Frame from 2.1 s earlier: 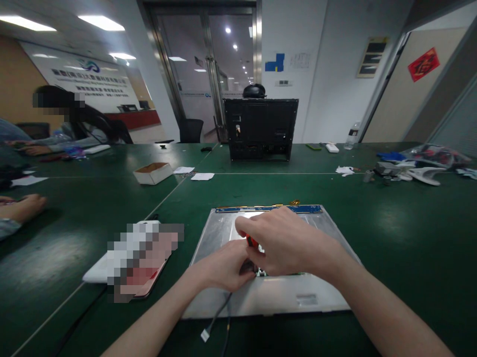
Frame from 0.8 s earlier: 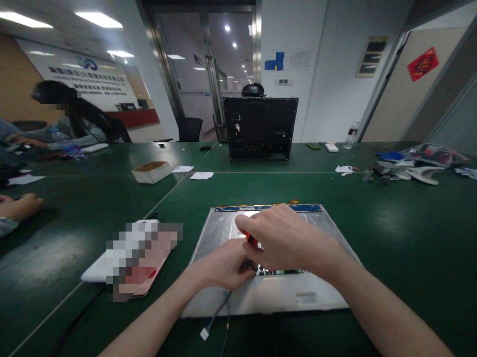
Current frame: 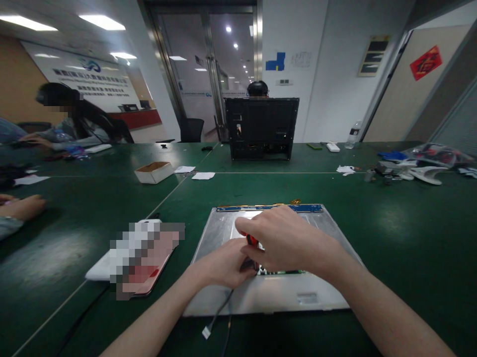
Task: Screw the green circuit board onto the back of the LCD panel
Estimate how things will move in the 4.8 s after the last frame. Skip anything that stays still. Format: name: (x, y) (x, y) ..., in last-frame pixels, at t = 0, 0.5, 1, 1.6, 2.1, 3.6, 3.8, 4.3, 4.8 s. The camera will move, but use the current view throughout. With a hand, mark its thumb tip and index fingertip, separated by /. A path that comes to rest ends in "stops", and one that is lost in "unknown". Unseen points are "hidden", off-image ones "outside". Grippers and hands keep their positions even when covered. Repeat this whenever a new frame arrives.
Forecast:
orange-handled screwdriver: (253, 244) (253, 243) (253, 242) (254, 242) (270, 220) (316, 209) (320, 208) (316, 210) (315, 210)
left hand: (252, 270)/(251, 273) (252, 271)/(251, 274) (253, 270)/(255, 271) (251, 271)/(252, 272) (248, 272)/(253, 271) (268, 229)/(271, 231) (286, 234)/(292, 236) (294, 244)/(295, 245) (292, 242)/(297, 243)
right hand: (248, 247)/(248, 239) (246, 246)/(249, 237) (244, 244)/(246, 235) (248, 244)/(248, 236) (265, 223)/(267, 214) (318, 207)/(324, 211) stops

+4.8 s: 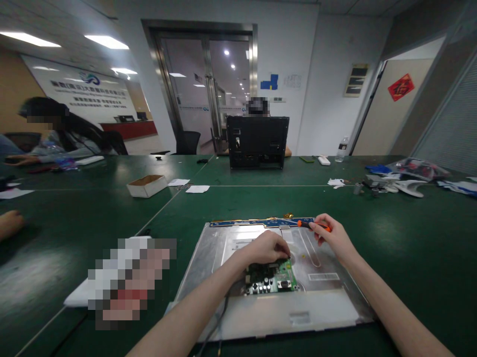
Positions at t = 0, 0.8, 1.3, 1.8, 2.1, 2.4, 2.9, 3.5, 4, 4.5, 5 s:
orange-handled screwdriver: (308, 225) (300, 211) (293, 227) (289, 226) stops
right hand: (309, 223)/(315, 226) (290, 208)/(303, 205) (288, 227)/(292, 219) (285, 228)/(288, 221) (283, 230)/(286, 222) (282, 230)/(287, 223) (284, 230)/(286, 222) (283, 229)/(286, 222) (284, 229)/(286, 222) stops

